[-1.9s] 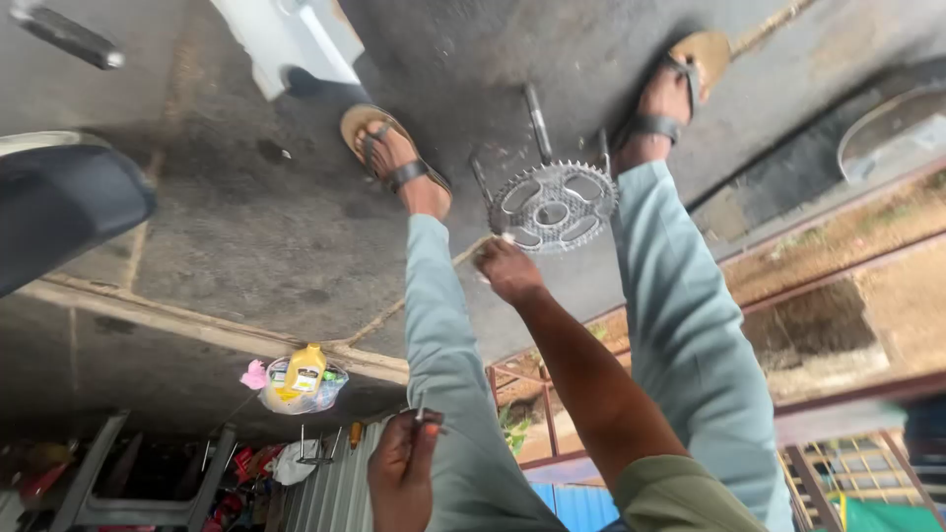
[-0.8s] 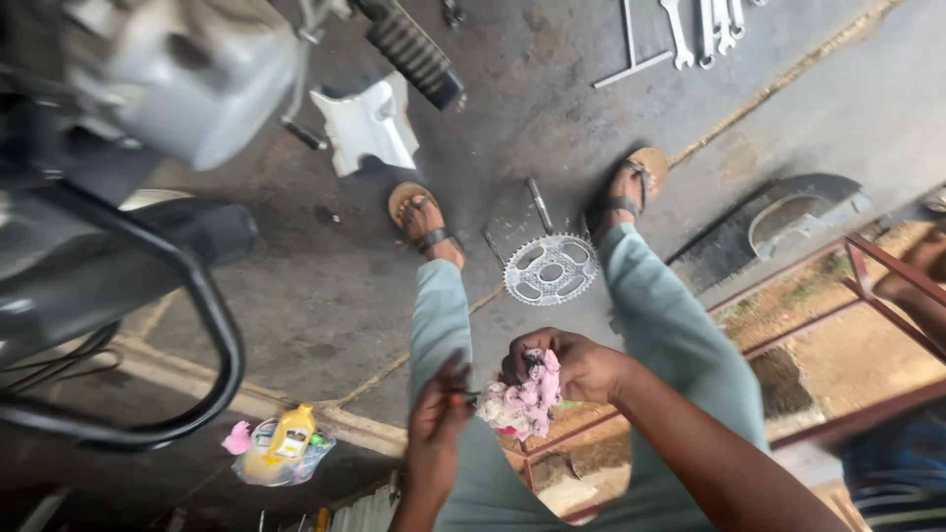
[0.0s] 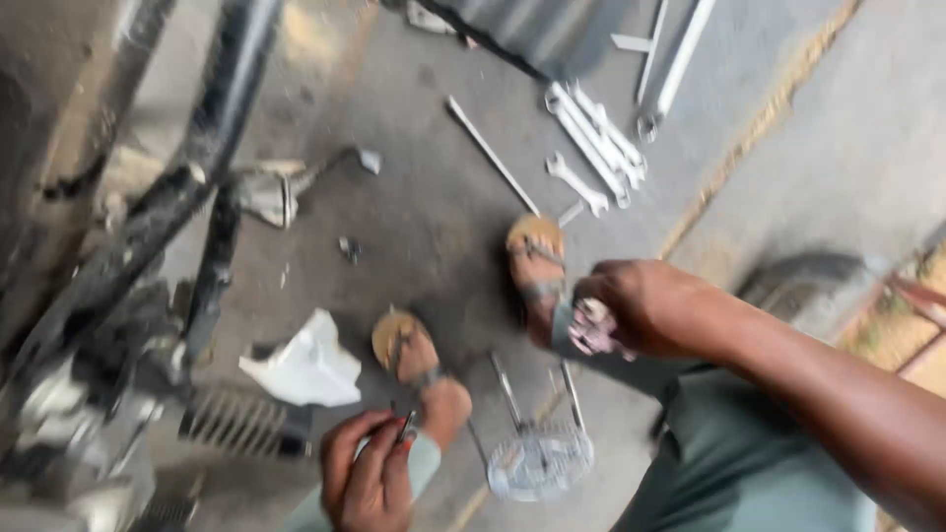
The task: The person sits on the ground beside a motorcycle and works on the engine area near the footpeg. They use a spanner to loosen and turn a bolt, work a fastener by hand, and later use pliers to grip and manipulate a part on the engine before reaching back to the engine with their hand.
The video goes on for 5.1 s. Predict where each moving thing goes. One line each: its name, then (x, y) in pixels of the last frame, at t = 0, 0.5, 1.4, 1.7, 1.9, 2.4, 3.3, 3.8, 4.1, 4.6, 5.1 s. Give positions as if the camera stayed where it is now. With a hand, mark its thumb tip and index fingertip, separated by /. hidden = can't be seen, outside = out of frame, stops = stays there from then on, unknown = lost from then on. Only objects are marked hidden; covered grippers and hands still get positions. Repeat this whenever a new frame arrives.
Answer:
larger L-shaped Allen key: (406, 426) outside outside outside outside outside outside outside outside (32, 516) (23, 508)
pink cleaning rag: (594, 325) (609, 172) hidden hidden hidden (503, 213) stops
double-ended ring spanner: (609, 130) (609, 130) (609, 130) (622, 115) (753, 168) outside outside outside outside outside (165, 526)
left hand: (402, 435)/(395, 422) outside (346, 512)/(314, 495) outside outside outside outside outside outside (87, 506)/(108, 478) (82, 488)/(98, 465)
right hand: (613, 329)/(577, 305) (630, 184)/(618, 163) (618, 152)/(617, 143) (607, 156)/(614, 153) (710, 182)/(698, 186) outside outside outside outside outside/(115, 510) outside/(103, 512)

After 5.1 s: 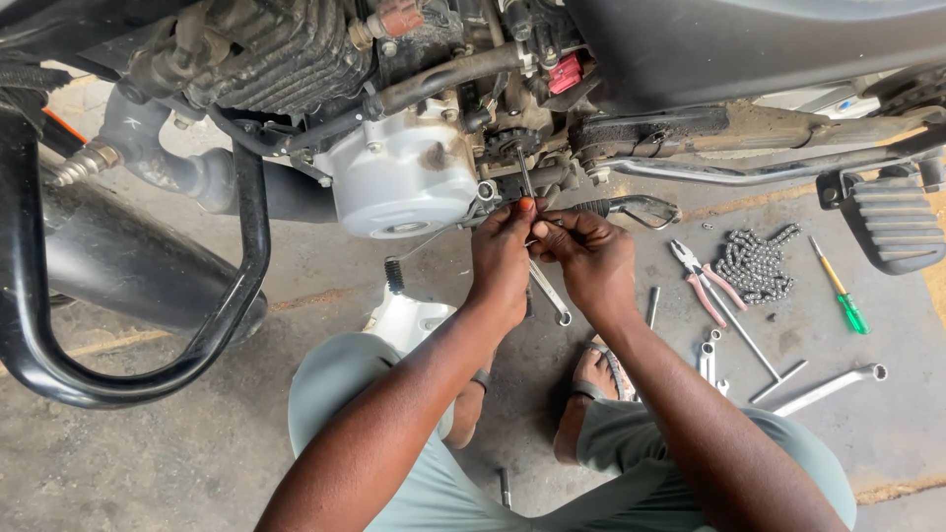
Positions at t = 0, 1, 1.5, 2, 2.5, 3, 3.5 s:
larger L-shaped Allen key: (528, 186) (634, 273) (628, 259) (613, 278) (597, 259) (600, 260) (592, 249)
pink cleaning rag: (618, 372) (618, 372) (618, 372) (618, 372) (618, 372) (613, 366) (685, 394)
double-ended ring spanner: (526, 256) (602, 339) (635, 306) (618, 327) (685, 344) (680, 372) (680, 372)
left hand: (527, 207)/(542, 208) (603, 284)/(619, 300) (615, 267)/(626, 287) (602, 290)/(621, 283) (589, 279)/(603, 284) (598, 275)/(600, 281) (589, 268)/(592, 272)
right hand: (541, 226)/(538, 220) (625, 339)/(619, 327) (646, 313)/(649, 265) (598, 350)/(613, 290) (693, 369)/(694, 357) (627, 393)/(641, 361) (690, 398)/(698, 384)

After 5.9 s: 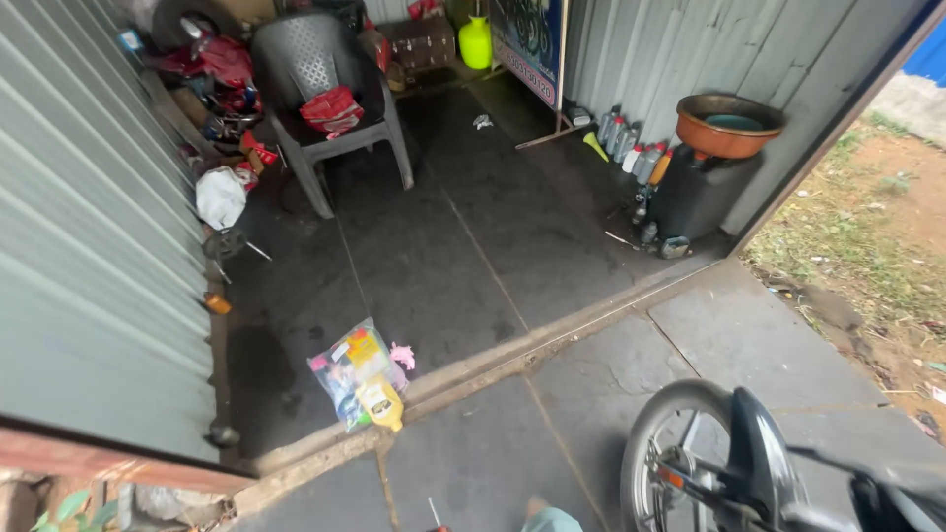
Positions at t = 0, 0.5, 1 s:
larger L-shaped Allen key: (435, 514) (412, 313) (398, 189)

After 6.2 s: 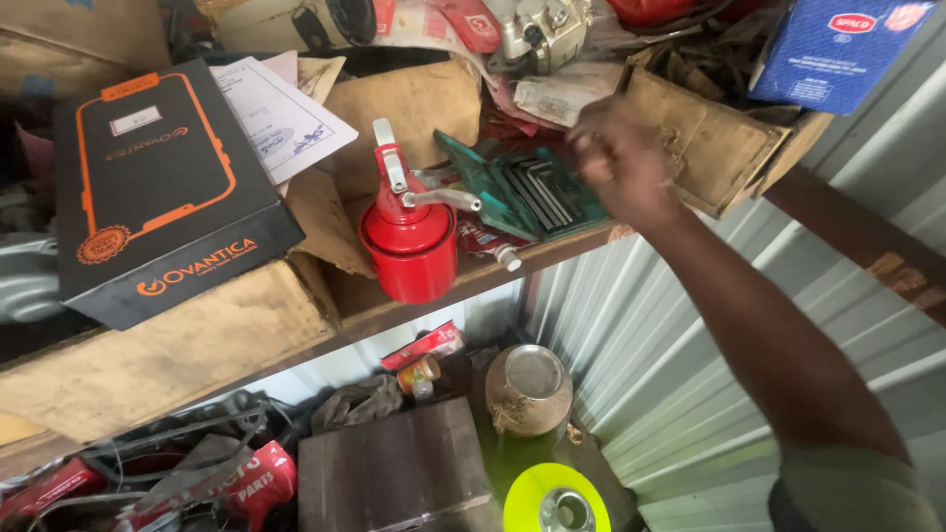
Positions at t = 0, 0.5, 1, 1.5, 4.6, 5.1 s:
green Allen key set case: (529, 192) (532, 161) hidden hidden hidden hidden
right hand: (579, 150)/(576, 141) (538, 224)/(559, 180) outside unknown

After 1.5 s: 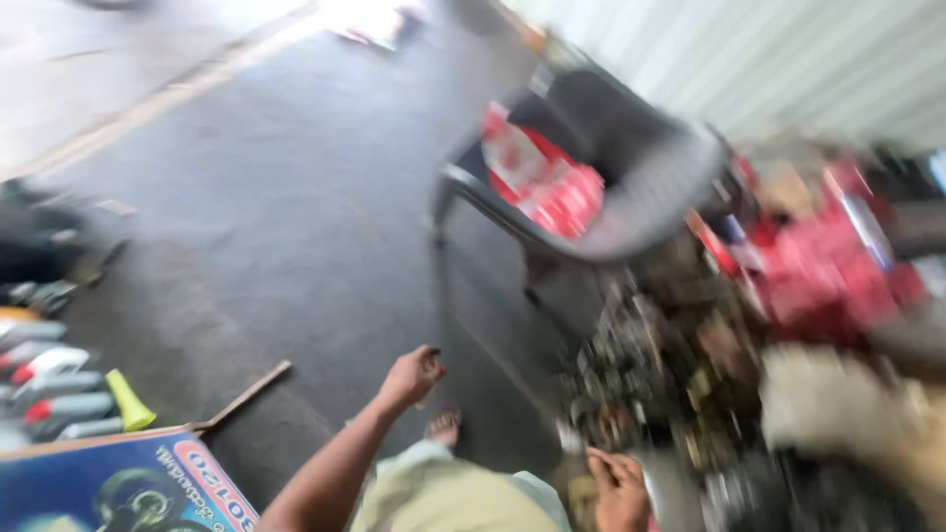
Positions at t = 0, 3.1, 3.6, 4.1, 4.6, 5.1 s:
left hand: (442, 367)/(438, 350) outside unknown

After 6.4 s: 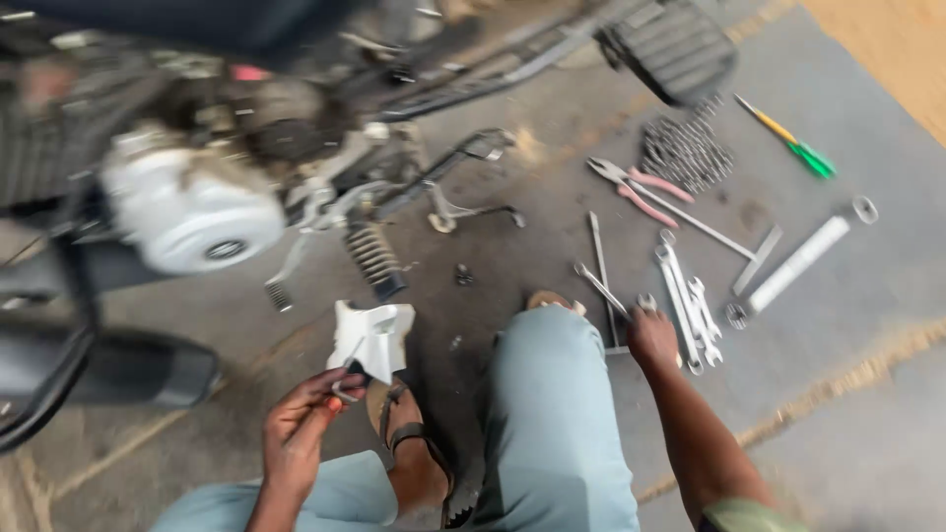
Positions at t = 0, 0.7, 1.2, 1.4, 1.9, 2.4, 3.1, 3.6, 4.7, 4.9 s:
double-ended ring spanner: (603, 293) (312, 290) (285, 303) (287, 318) (309, 243) (371, 307) (362, 314) (363, 305) stops
thinner L-shaped Allen key: (347, 375) (320, 297) (208, 285) (221, 269) (293, 222) (328, 178) (305, 166) (314, 168) (296, 179) (315, 185)
left hand: (330, 401)/(334, 371) (301, 292)/(357, 284) (227, 297)/(245, 287) (231, 292)/(246, 277) (281, 248)/(308, 232) (331, 269)/(345, 266) (325, 266)/(343, 267) (319, 267)/(308, 231) (325, 265)/(341, 254) (332, 267)/(345, 262)
right hand: (632, 324)/(631, 313) (322, 402)/(328, 352) (260, 293)/(268, 266) (277, 284)/(278, 273) (326, 233)/(321, 216) (345, 203)/(337, 209) (325, 186)/(321, 193) (336, 180)/(331, 179) (306, 168)/(310, 182) (334, 189)/(358, 214)

